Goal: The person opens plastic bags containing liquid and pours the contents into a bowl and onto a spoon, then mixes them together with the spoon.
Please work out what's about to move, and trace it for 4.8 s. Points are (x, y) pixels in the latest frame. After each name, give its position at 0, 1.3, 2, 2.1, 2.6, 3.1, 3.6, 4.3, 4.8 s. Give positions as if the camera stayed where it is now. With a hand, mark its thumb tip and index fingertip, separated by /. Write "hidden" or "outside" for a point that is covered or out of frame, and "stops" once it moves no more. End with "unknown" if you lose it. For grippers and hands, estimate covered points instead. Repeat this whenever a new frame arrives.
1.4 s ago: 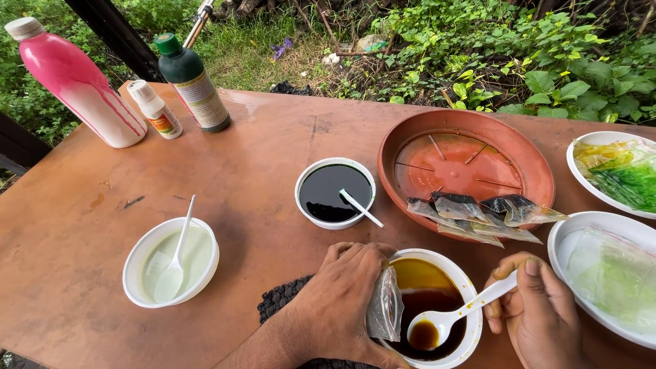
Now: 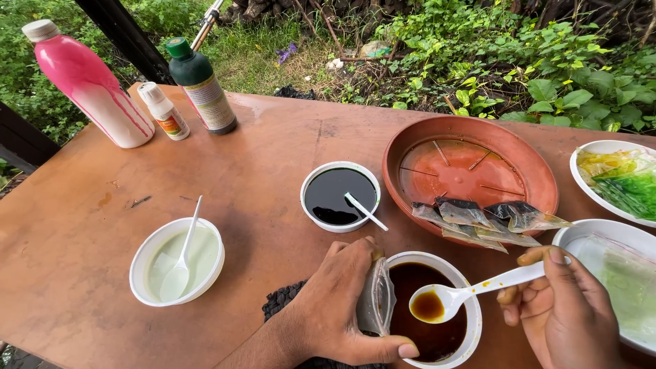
white plastic spoon stained yellow: (469, 291) (486, 292) (462, 308) (462, 308) (464, 313) (467, 320) (468, 311) (485, 286) (471, 304)
small clear plastic bag: (376, 298) (385, 303) (393, 307) (391, 307) (392, 312) (393, 312) (387, 303) (387, 293) (392, 307)
left hand: (411, 351)/(371, 282) (416, 346)/(393, 282) outside/(405, 260) outside/(403, 259) outside/(406, 264) outside/(408, 262) outside/(402, 259) (419, 338)/(379, 283) outside/(387, 289)
right hand: (553, 250)/(522, 262) (604, 264)/(555, 271) (542, 267)/(505, 282) (540, 266)/(503, 282) (544, 269)/(507, 285) (535, 268)/(505, 288) (531, 262)/(502, 279) (584, 242)/(537, 260) (557, 315)/(513, 293)

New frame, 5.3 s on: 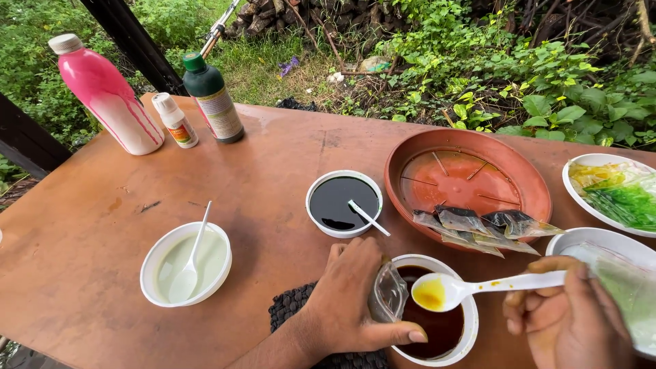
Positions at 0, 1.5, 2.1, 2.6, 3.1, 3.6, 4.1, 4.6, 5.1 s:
white plastic spoon stained yellow: (482, 287) (465, 318) (463, 321) (462, 314) (467, 302) (481, 290) (481, 286) (477, 292) (452, 329)
small clear plastic bag: (388, 293) (393, 307) (392, 306) (389, 299) (390, 299) (393, 299) (391, 299) (393, 300) (395, 305)
left hand: (421, 337)/(375, 281) outside/(398, 269) outside/(400, 257) outside/(397, 258) (420, 366)/(402, 260) (423, 362)/(403, 261) (422, 345)/(399, 262) (423, 354)/(400, 272) (427, 350)/(399, 283)
right hand: (577, 265)/(533, 270) (526, 281)/(493, 294) (520, 278)/(489, 292) (520, 275)/(492, 287) (530, 269)/(500, 280) (563, 256)/(526, 265) (562, 253)/(524, 265) (556, 278)/(520, 280) (534, 327)/(496, 342)

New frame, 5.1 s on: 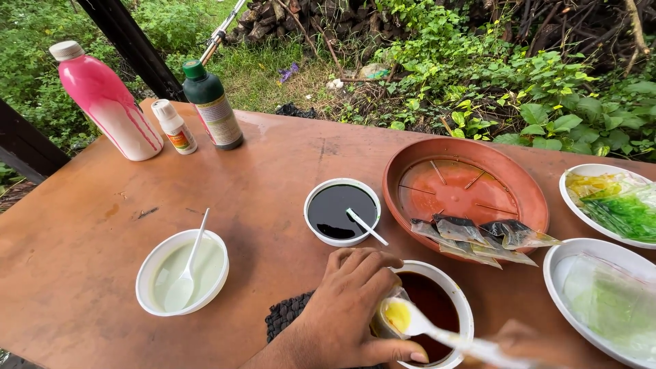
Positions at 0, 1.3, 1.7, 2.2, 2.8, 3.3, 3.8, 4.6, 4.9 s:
white plastic spoon stained yellow: (449, 338) (468, 315) (468, 319) (463, 323) (460, 319) (461, 315) (463, 314) (468, 300) (481, 289)
small clear plastic bag: (391, 315) (390, 317) (390, 320) (389, 317) (384, 305) (380, 303) (379, 302) (385, 304) (385, 302)
left hand: (422, 361)/(394, 292) outside/(395, 282) outside/(393, 287) outside/(391, 284) outside/(395, 261) (415, 342)/(379, 292) (418, 343)/(383, 290) (414, 350)/(391, 290) (416, 341)/(391, 284)
right hand: (531, 338)/(493, 352) (543, 281)/(508, 295) (543, 285)/(509, 297) (512, 283)/(485, 300) (514, 278)/(486, 292) (516, 277)/(489, 289) (518, 277)/(490, 289) (529, 266)/(501, 279) (557, 257)/(524, 271)

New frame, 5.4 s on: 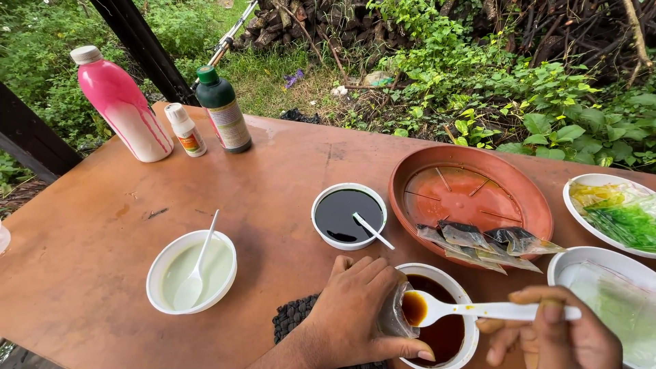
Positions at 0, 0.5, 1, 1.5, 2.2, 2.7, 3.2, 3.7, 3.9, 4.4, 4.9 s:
white plastic spoon stained yellow: (477, 310) (483, 305) (470, 322) (468, 326) (470, 331) (468, 334) (468, 333) (470, 322) (477, 310) (484, 297) (441, 341)
left hand: (431, 362)/(399, 295) (427, 354)/(398, 294) outside/(403, 271) outside/(407, 272) outside/(406, 276) outside/(405, 279) outside/(405, 268) (426, 342)/(402, 277) (427, 345)/(394, 287) (432, 364)/(399, 297) (432, 368)/(403, 295)
right hand: (545, 303)/(512, 302) (571, 310)/(531, 305) (541, 287)/(506, 301) (544, 289)/(510, 302) (538, 291)/(506, 304) (532, 289)/(504, 303) (527, 286)/(501, 303) (530, 279)/(502, 295) (541, 273)/(515, 288) (571, 272)/(535, 283) (486, 356)/(470, 354)

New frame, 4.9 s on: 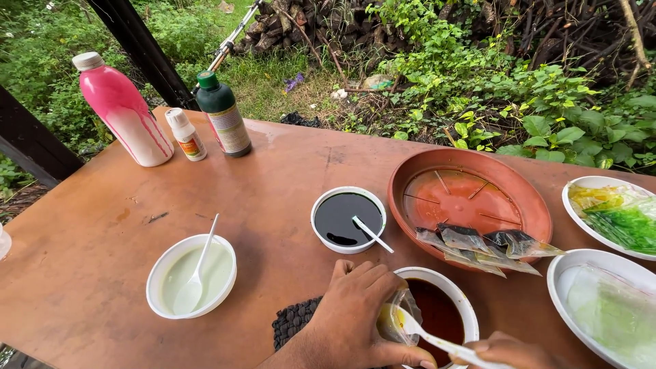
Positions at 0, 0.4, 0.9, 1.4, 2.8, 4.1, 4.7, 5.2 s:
white plastic spoon stained yellow: (441, 343) (475, 312) (466, 322) (469, 329) (467, 330) (469, 320) (481, 301) (449, 336)
small clear plastic bag: (399, 318) (396, 312) (396, 317) (397, 323) (395, 317) (388, 310) (394, 311) (394, 315)
left hand: outside/(401, 298) (430, 362)/(402, 282) outside/(403, 277) outside/(400, 283) outside/(402, 270) (425, 354)/(394, 277) (434, 362)/(403, 288) (434, 367)/(396, 296)
right hand: (486, 359)/(470, 356) (551, 280)/(520, 293) (537, 286)/(504, 303) (542, 291)/(510, 306) (524, 284)/(501, 300) (530, 280)/(505, 297) (566, 274)/(530, 286) (492, 350)/(470, 331)

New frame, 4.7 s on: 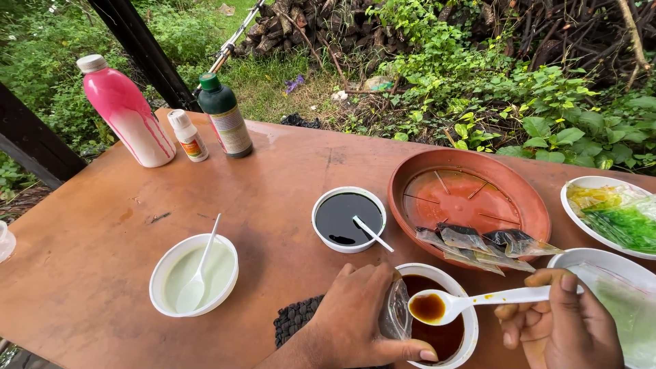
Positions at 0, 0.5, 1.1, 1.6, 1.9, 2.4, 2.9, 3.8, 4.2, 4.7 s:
white plastic spoon stained yellow: (482, 299) (451, 334) (468, 321) (470, 328) (468, 331) (471, 333) (475, 313) (470, 337) (497, 298) (472, 308)
small clear plastic bag: (396, 309) (396, 313) (396, 311) (399, 317) (399, 320) (399, 319) (395, 310) (400, 318) (391, 298) (382, 303)
left hand: (435, 358)/(404, 286) (435, 363)/(398, 294) outside/(406, 266) outside/(402, 266) outside/(406, 267) outside/(405, 270) (429, 347)/(402, 281) outside/(403, 296) (424, 328)/(395, 295) (357, 266)/(399, 257)
right hand: (566, 273)/(531, 284) (493, 348)/(471, 329) (534, 290)/(501, 303) (542, 291)/(509, 307) (537, 292)/(509, 308) (527, 291)/(502, 305) (537, 278)/(512, 292) (506, 347)/(475, 348) (584, 302)/(551, 288) (524, 279)/(504, 287)

